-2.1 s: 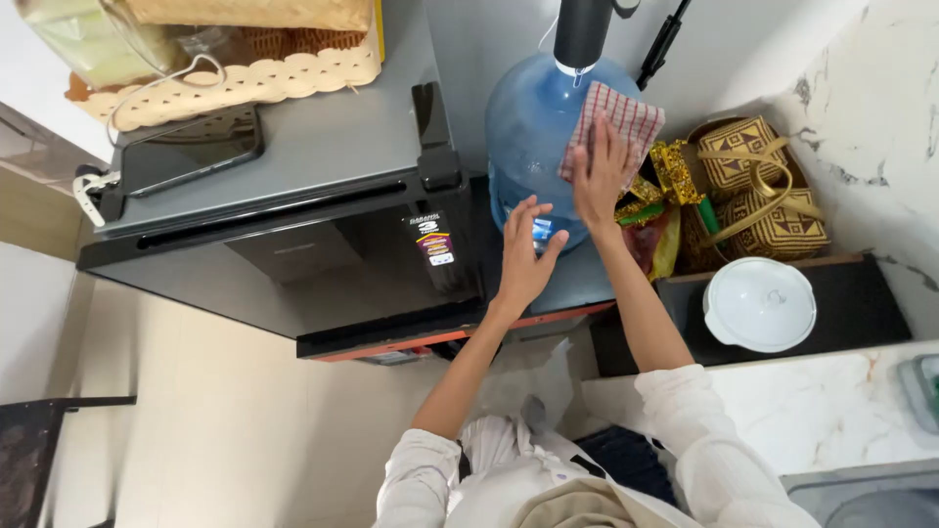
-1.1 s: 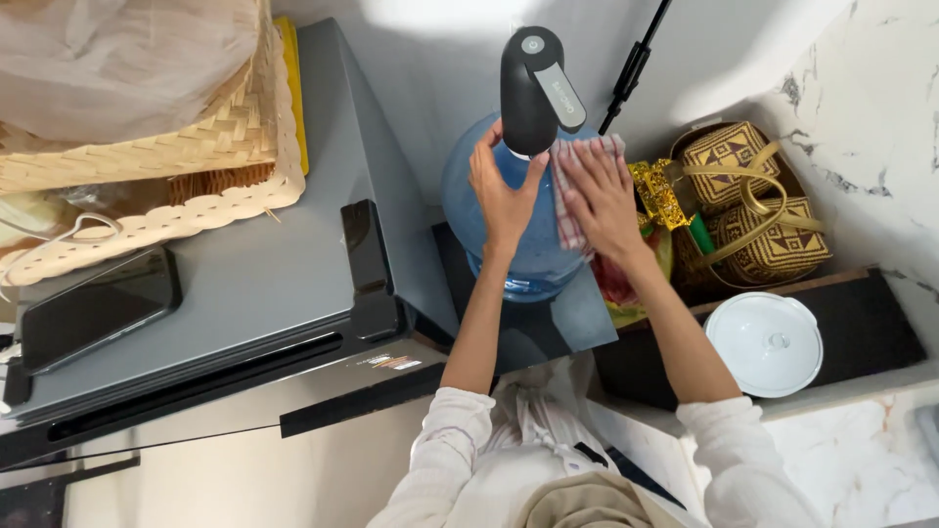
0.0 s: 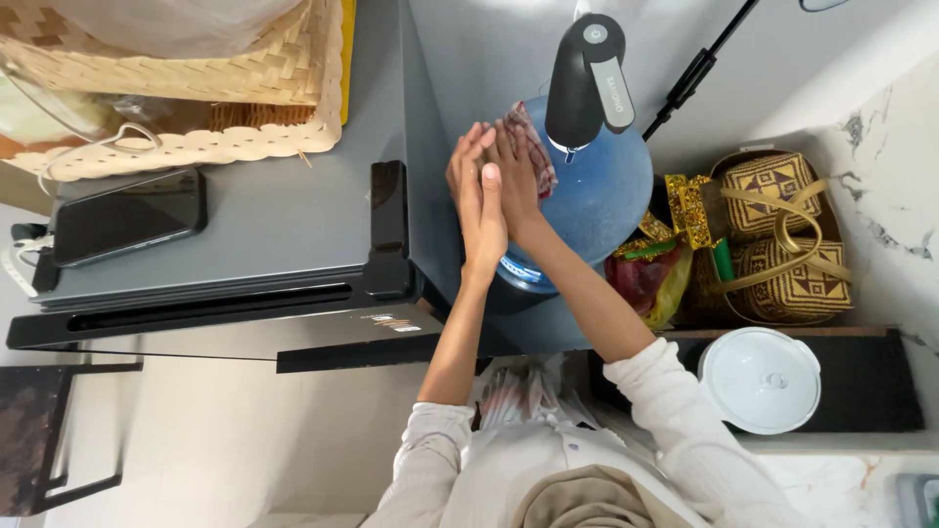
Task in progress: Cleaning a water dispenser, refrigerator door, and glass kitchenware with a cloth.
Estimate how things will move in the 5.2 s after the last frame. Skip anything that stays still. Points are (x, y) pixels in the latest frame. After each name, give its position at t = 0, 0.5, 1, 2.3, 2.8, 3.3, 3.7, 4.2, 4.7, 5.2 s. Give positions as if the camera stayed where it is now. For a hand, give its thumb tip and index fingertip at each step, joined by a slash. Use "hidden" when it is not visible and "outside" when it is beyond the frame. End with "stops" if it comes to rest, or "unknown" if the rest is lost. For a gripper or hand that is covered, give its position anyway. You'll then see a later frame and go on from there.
red and white checkered cloth: (528, 150) (542, 192) (633, 157) (640, 217) (641, 222) (621, 247) (611, 259) (630, 241) (595, 267) (604, 266)
left hand: (492, 167)/(491, 133) (487, 171)/(495, 143) (543, 172)/(537, 157) (547, 171)/(540, 158) (549, 174)/(540, 159) (557, 175)/(545, 162) (559, 173)/(547, 159) (560, 173)/(539, 157) (558, 172)/(544, 160) (557, 174)/(547, 160)
right hand: (475, 171)/(478, 132) (493, 225)/(485, 185) (605, 115)/(593, 92) (662, 197)/(679, 165) (668, 205)/(663, 171) (653, 202)/(650, 183) (648, 220)/(654, 195) (658, 183)/(642, 163) (606, 265)/(618, 248) (623, 249)/(639, 225)

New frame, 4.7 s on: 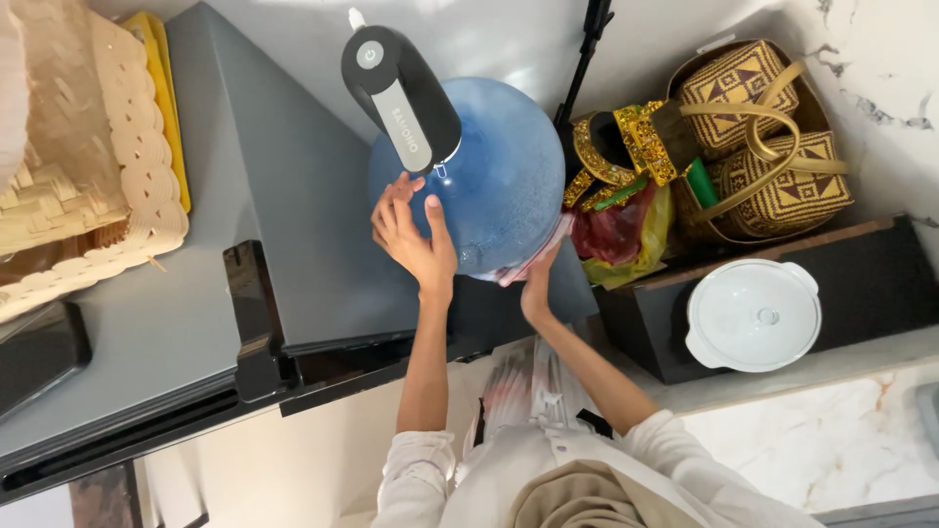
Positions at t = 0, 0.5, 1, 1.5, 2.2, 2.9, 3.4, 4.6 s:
red and white checkered cloth: (534, 258) (536, 260) (542, 264) (536, 271) (556, 256) (563, 246) (573, 230) (486, 316)
left hand: (432, 195)/(417, 184) (432, 198)/(420, 183) (435, 203)/(420, 187) (439, 206)/(428, 191) (447, 206)/(433, 189) (449, 203)/(436, 185) (442, 209)/(428, 192) (467, 309)/(465, 296)
right hand: (541, 256)/(557, 228) (547, 240)/(566, 204) (559, 244)/(568, 221) (554, 246)/(565, 220) (575, 203)/(563, 187) (560, 206)/(553, 198) (551, 172)/(541, 170) (510, 313)/(497, 304)

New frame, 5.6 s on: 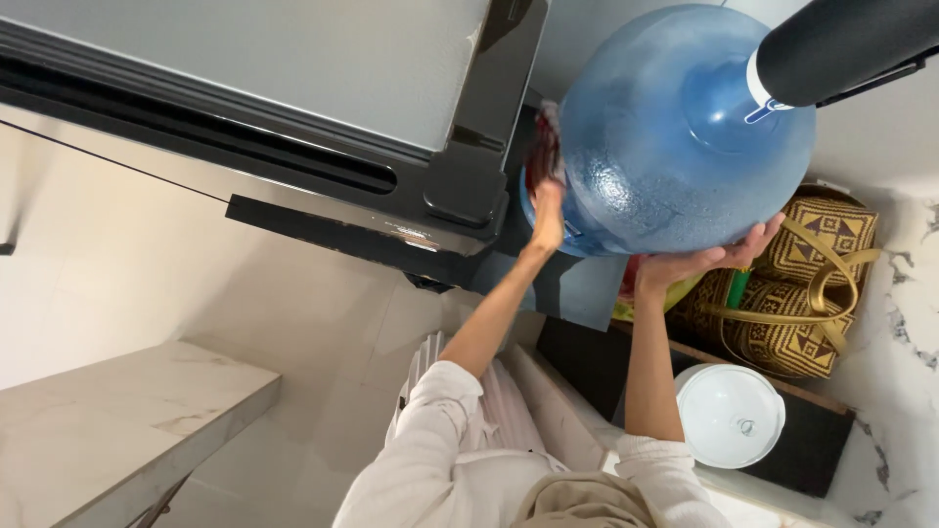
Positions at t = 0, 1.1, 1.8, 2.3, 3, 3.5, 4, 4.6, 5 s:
red and white checkered cloth: (541, 150) (516, 191) (520, 208) (557, 253) (594, 260) (585, 264) (598, 259) (588, 263) (554, 280)
left hand: (566, 199)/(551, 155) (521, 181)/(523, 161) (547, 207)/(527, 191) (581, 250)/(565, 249) (573, 249)/(556, 233) (563, 223)/(542, 198) (555, 226)/(537, 204) (573, 271)/(546, 243) (545, 297)/(532, 254)
right hand: (721, 255)/(758, 223) (716, 256)/(757, 224) (711, 252)/(761, 224) (589, 273)/(611, 262) (650, 253)/(644, 235) (638, 247)/(640, 236) (659, 241)/(681, 235) (611, 269)/(632, 255) (589, 320)/(591, 321)

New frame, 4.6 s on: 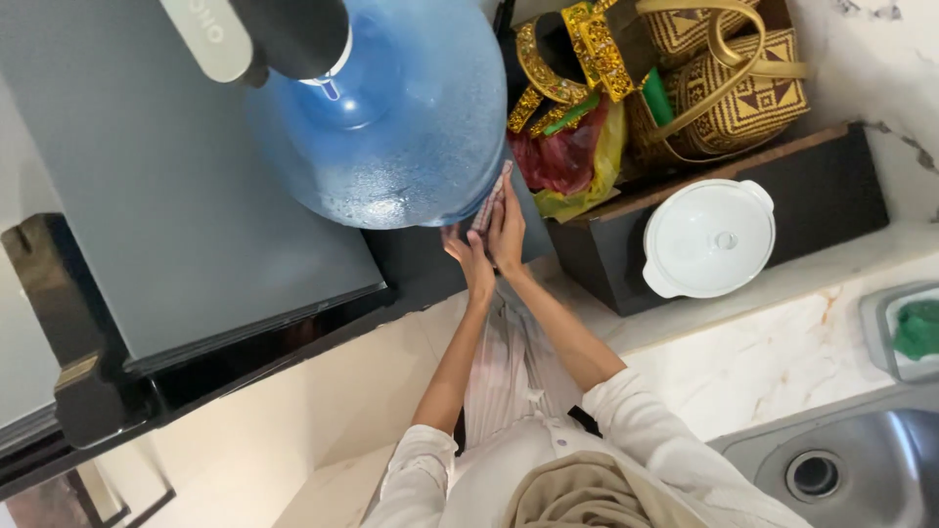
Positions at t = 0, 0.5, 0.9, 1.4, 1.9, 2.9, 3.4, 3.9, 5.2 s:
red and white checkered cloth: (490, 202) (485, 234) (488, 240) (488, 240) (488, 240) (488, 240) (488, 240) hidden hidden
white casserole bowl: (709, 239) (709, 239) (709, 239) (697, 242) (700, 241) (819, 413) outside outside outside
clear glass lid with knob: (714, 239) (714, 239) (714, 239) (702, 240) (704, 239) (827, 406) outside outside outside
left hand: (466, 231)/(437, 222) (482, 258)/(443, 234) (634, 277)/(619, 254) (651, 267)/(645, 273) (646, 254)/(635, 254) (762, 328)/(741, 333) outside outside outside
right hand: (499, 200)/(506, 174) (523, 252)/(528, 249) (761, 208)/(774, 215) (759, 197)/(755, 197) (760, 213)/(757, 211) (903, 463)/(900, 458) outside outside outside

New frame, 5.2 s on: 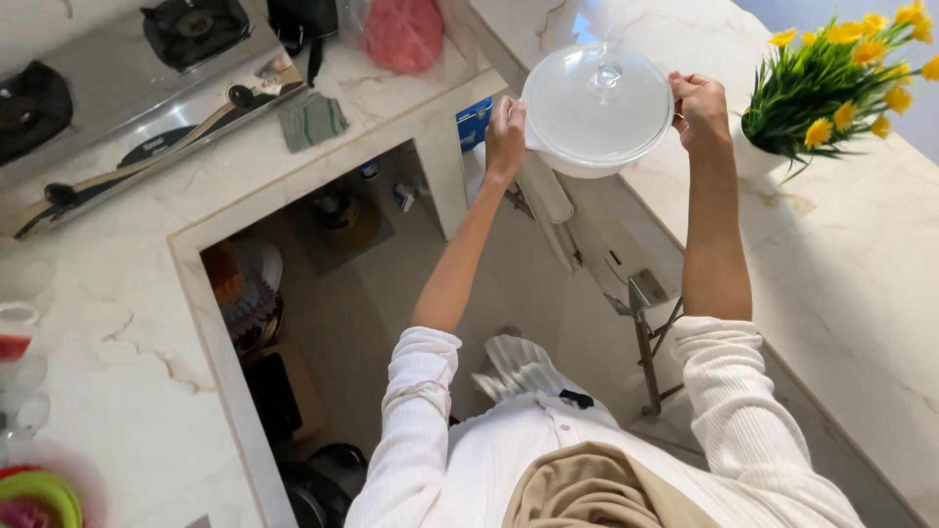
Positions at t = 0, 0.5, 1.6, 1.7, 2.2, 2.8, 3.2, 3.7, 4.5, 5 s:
white casserole bowl: (596, 114) (609, 16) (604, 3) outside stops
clear glass lid with knob: (599, 100) (611, 10) outside outside outside outside outside outside (235, 128) (243, 79)
gray-green striped cloth: (312, 122) (312, 122) (312, 122) (312, 122) (312, 122) (312, 122) (312, 122) (312, 122) (296, 113) (296, 42)
left hand: (519, 106)/(523, 122) (545, 10)/(546, 28) outside/(550, 18) outside/(551, 18) (543, 28)/(535, 33) (523, 73)/(514, 72) (538, 47)/(532, 45) (456, 29)/(474, 33) (199, 142)/(218, 147) (216, 83)/(231, 96)
right hand: (672, 76)/(669, 84) outside outside outside outside outside outside outside (295, 133)/(288, 108) (283, 42)/(288, 24)

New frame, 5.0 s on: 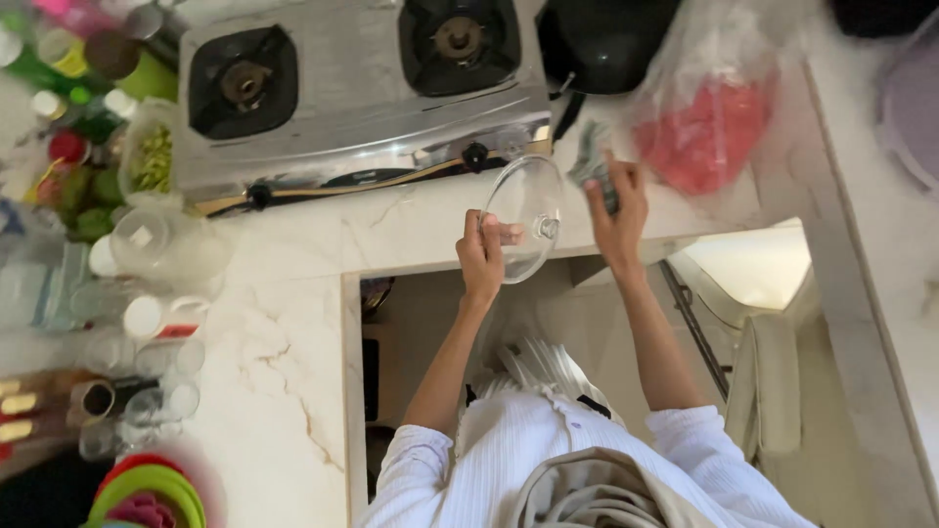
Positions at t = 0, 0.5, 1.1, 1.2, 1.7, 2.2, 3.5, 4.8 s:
clear glass lid with knob: (524, 220) (718, 261) outside outside outside outside outside outside
gray-green striped cloth: (594, 161) (746, 217) outside outside outside outside outside outside
left hand: (493, 220)/(498, 230) (681, 243)/(673, 250) (900, 322)/(889, 343) (926, 330)/(913, 352) outside outside outside outside
right hand: (590, 181)/(606, 155) (728, 246)/(762, 213) outside outside outside outside outside outside

